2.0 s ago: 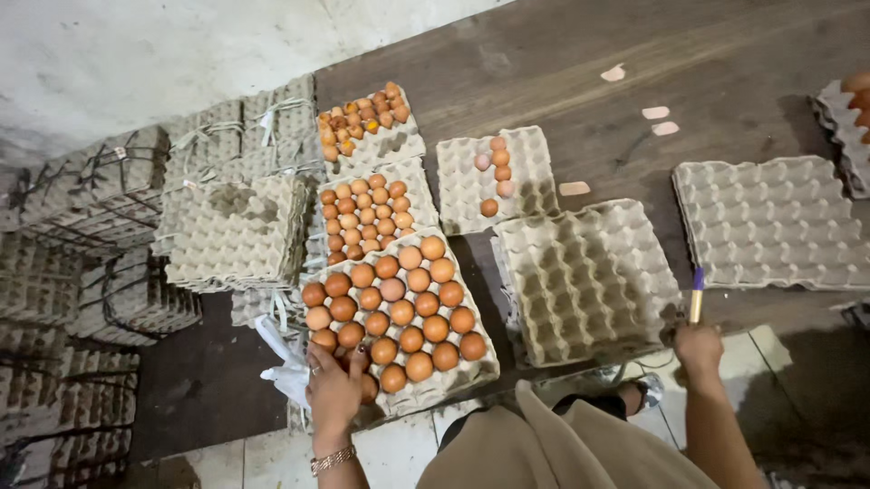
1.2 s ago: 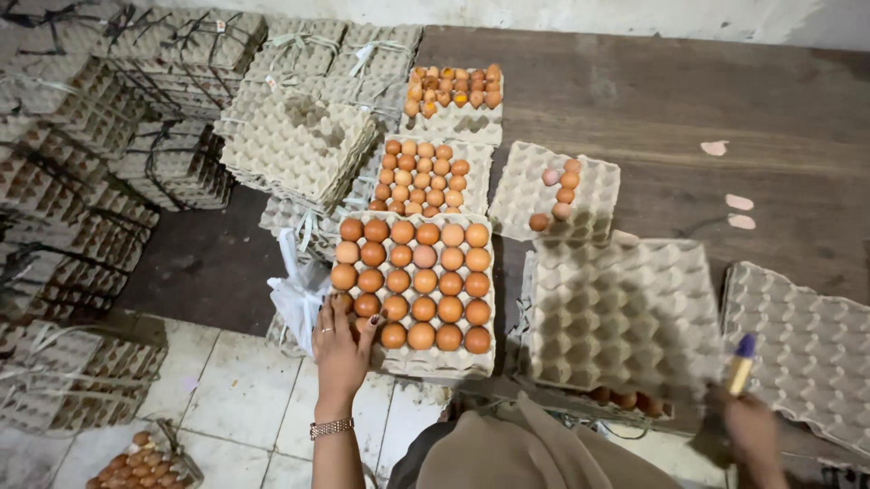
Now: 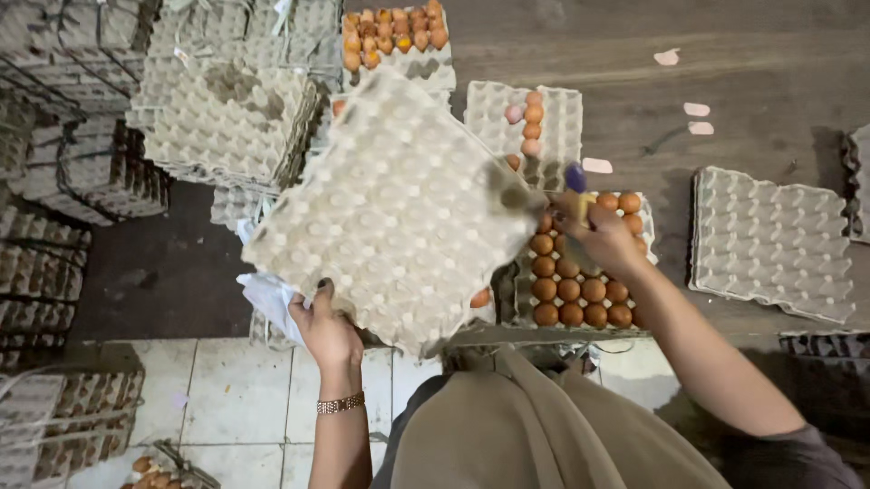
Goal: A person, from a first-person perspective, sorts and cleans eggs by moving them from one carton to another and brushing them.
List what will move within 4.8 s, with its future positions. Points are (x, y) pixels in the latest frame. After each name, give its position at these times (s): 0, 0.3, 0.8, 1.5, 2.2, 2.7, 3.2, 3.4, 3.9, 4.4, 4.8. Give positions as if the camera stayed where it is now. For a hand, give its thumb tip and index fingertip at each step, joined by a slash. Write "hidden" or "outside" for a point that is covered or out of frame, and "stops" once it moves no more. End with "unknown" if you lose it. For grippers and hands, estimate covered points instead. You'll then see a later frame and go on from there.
brush with yellow and purple handle: (578, 217) (609, 313) (659, 330) (704, 285) (705, 251) (653, 263) (672, 269) (690, 267) (669, 283) (706, 284) (702, 279)
gray cardboard egg tray: (394, 215) (363, 229) (368, 245) (373, 256) (402, 246) (398, 252) stops
brown egg: (545, 314) (545, 314) (545, 314) (545, 314) (545, 314) (545, 314) (545, 314) (535, 318) (540, 311) (610, 287) (612, 293)
left hand: (328, 294)/(308, 297) (337, 317)/(314, 329) (348, 335)/(344, 342) (356, 352)/(357, 346) (501, 292)/(477, 272) (488, 310)/(455, 277) (552, 312)/(541, 304) (556, 329)/(533, 323) (537, 315)/(531, 304) (614, 272)/(617, 270) (619, 269)/(614, 265)
right hand: (553, 229)/(562, 229) (599, 321)/(599, 313) (642, 323)/(639, 319) (684, 278)/(680, 296) (683, 248)/(679, 244) (636, 264)/(641, 257) (654, 268)/(660, 262) (670, 266)/(678, 258) (648, 277)/(649, 273) (670, 283)/(679, 285) (674, 277)/(679, 281)

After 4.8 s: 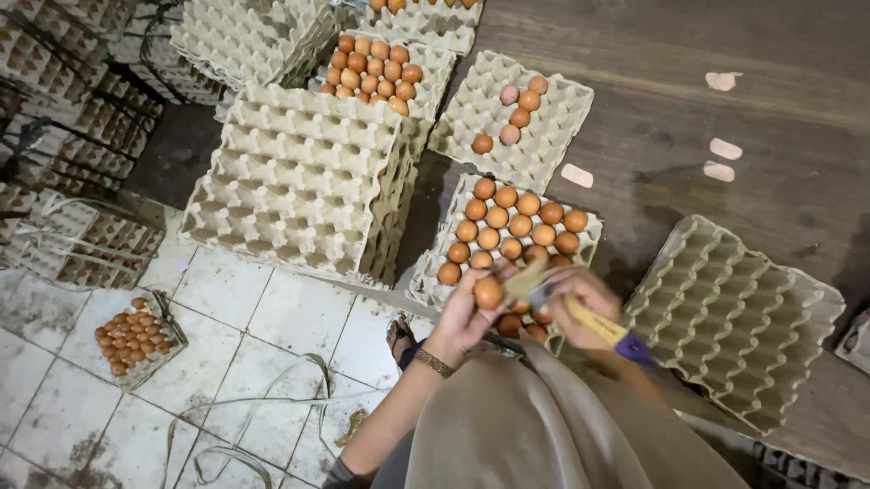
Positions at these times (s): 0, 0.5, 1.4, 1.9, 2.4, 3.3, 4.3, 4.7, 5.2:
brush with yellow and purple handle: (578, 311) (675, 347) (623, 325) (582, 303) (636, 321) (638, 309) (377, 262) (422, 285) (485, 390)
brown egg: (487, 292) (435, 279) (338, 254) (325, 255) stops
brown egg: (463, 308) (464, 308) hidden hidden (292, 244) stops
brown egg: (486, 316) (486, 316) (486, 316) (486, 316) (486, 316) (493, 312) (270, 242) (278, 238) (267, 239)
left hand: (495, 270)/(501, 266) (457, 313)/(455, 313) (356, 269)/(335, 259) (323, 262)/(315, 264) (303, 243)/(290, 238) (501, 331)/(498, 306) (277, 270)/(280, 240) (280, 261)/(286, 239) (363, 293)/(381, 270)
right hand: (550, 299)/(556, 305) (647, 320)/(651, 327) (599, 312)/(599, 317) (555, 291)/(554, 298) (610, 299)/(606, 307) (608, 294)/(601, 296) (355, 258)/(364, 272) (397, 275)/(396, 290) (490, 344)/(473, 366)

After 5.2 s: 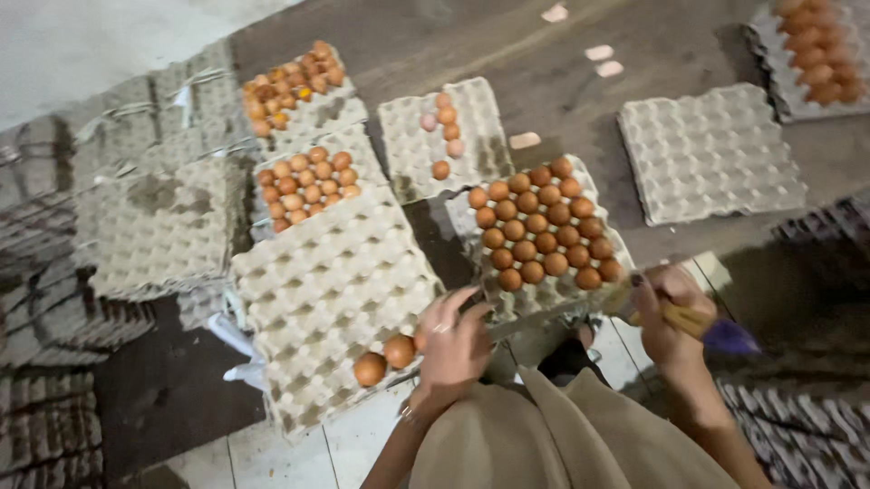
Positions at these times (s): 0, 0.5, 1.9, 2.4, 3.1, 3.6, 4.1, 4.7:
brush with yellow and purple handle: (676, 318) (786, 351) (585, 238) (562, 239) (519, 241) (329, 412) (582, 241) (608, 246)
brown egg: hidden (588, 280) (377, 403) (339, 390) stops
brown egg: (610, 270) (610, 270) (610, 270) (567, 262) (491, 248) (409, 322) (316, 407) (313, 418)
left hand: (485, 346)/(491, 312) (588, 302)/(590, 282) (404, 395)/(372, 401) (360, 397)/(338, 385) outside (302, 462)/(297, 436) (315, 418)/(268, 407) (369, 360)/(349, 342)
right hand: (644, 283)/(644, 311) (750, 318)/(750, 342) (594, 251)/(585, 242) unknown

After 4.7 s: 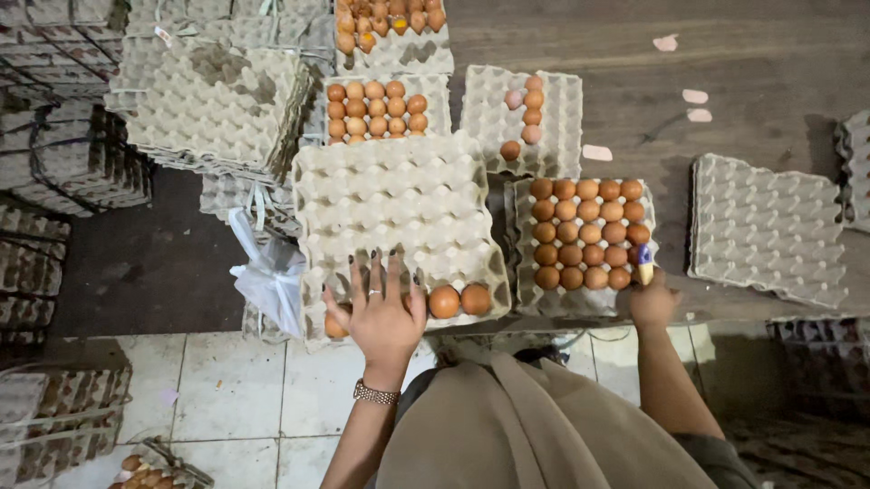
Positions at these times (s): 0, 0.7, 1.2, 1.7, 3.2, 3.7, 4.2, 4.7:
brush with yellow and purple handle: (644, 274) (499, 283) (620, 254) (631, 259) (646, 278) (543, 234) (485, 243) (565, 268)
brown egg: (642, 276) (470, 266) stops
brown egg: (618, 277) (618, 277) (618, 279) (617, 281) (625, 273) (508, 235) (460, 231) (460, 235)
left hand: (411, 287)/(397, 263) (412, 286)/(396, 256) (413, 291)/(395, 259) (416, 279)/(398, 244) (415, 309)/(392, 271) (439, 311)/(403, 268) (448, 321)/(404, 267) (445, 318)/(400, 270)
right hand: (636, 285)/(651, 278) (492, 291)/(471, 268) (603, 262)/(614, 271) (619, 265)/(626, 277) (627, 279)/(635, 277) (527, 254)/(525, 224) (477, 250)/(468, 230) (548, 269)/(554, 264)

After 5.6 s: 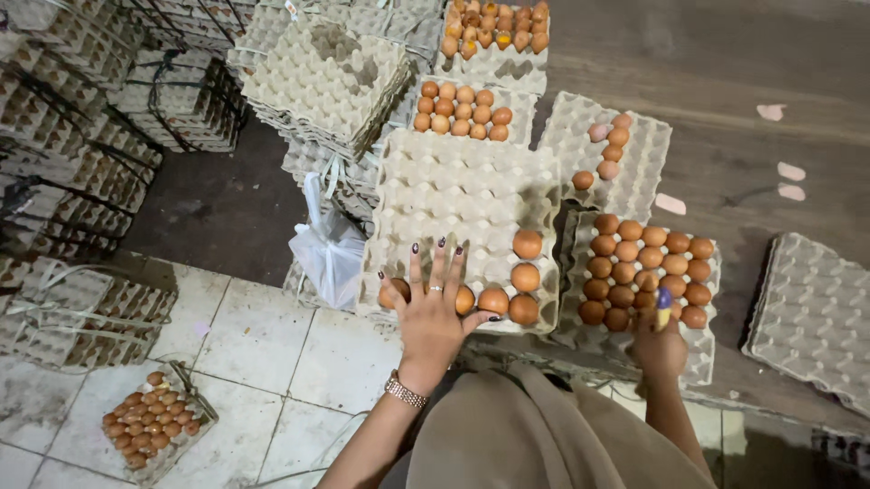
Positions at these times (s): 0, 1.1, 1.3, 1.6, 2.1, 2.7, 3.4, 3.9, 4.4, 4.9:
brush with yellow and purple handle: (661, 319) (647, 263) (673, 312) (678, 333) (655, 324) (623, 312) (556, 198) (625, 257) (669, 324) (688, 319)
brown egg: (643, 322) (528, 218) stops
brown egg: (617, 319) (617, 319) (617, 319) (617, 319) (617, 319) (618, 316) (531, 189) stops
left hand: (493, 325)/(462, 262) (499, 327)/(463, 262) (486, 310)/(461, 259) (460, 296)/(453, 256) (467, 296)/(452, 258) (488, 313)/(465, 265) (492, 314)/(463, 265) (491, 315)/(463, 265) (487, 318)/(464, 272) (493, 307)/(460, 269)
right hand: (641, 319)/(658, 332) (631, 270)/(635, 272) (663, 310)/(657, 317) (663, 337)/(667, 316) (641, 333)/(643, 338) (609, 319)/(628, 323) (536, 210)/(552, 202) (612, 255)/(625, 267) (663, 339)/(678, 307) (681, 328)/(697, 318)

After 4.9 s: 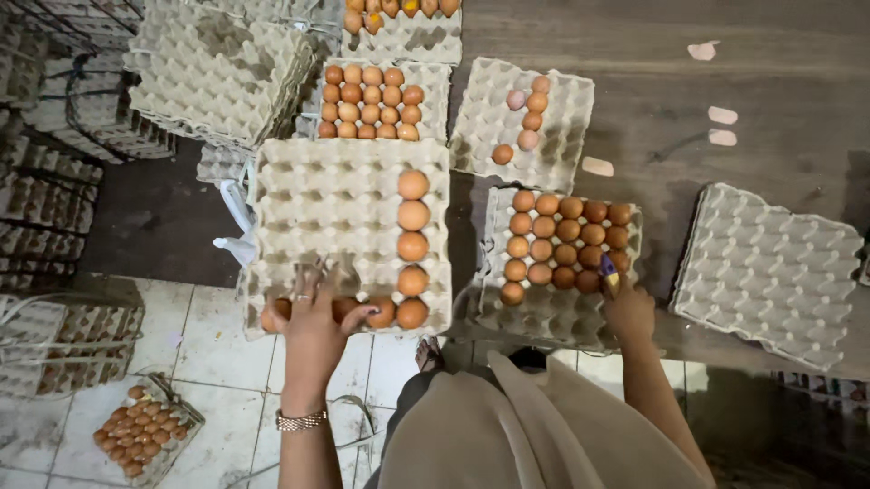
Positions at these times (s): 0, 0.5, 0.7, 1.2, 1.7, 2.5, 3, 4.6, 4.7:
brush with yellow and purple handle: (612, 283) (606, 287) (607, 284) (622, 276) (487, 164) (503, 197) (558, 266) (558, 251) (556, 234)
brown egg: (513, 292) (509, 290) (505, 287) (503, 291) (279, 276) (274, 278) (274, 278) hidden hidden
brown egg: (613, 284) hidden hidden hidden (451, 165) (400, 153) stops
left hand: (376, 311)/(343, 275) (526, 310)/(511, 287) (523, 306)/(500, 280) (517, 309)/(497, 282) (293, 291)/(275, 273) (360, 279)/(325, 234) (393, 285)/(366, 237) (226, 337)/(193, 329) (238, 324)/(210, 322)
right hand: (604, 293)/(622, 280) (607, 299)/(612, 272) (606, 297)/(610, 273) (605, 289)/(622, 287) (463, 183)/(477, 164) (495, 205)/(506, 216) (552, 282)/(562, 277) (571, 250)/(569, 231) (534, 232)/(554, 236)

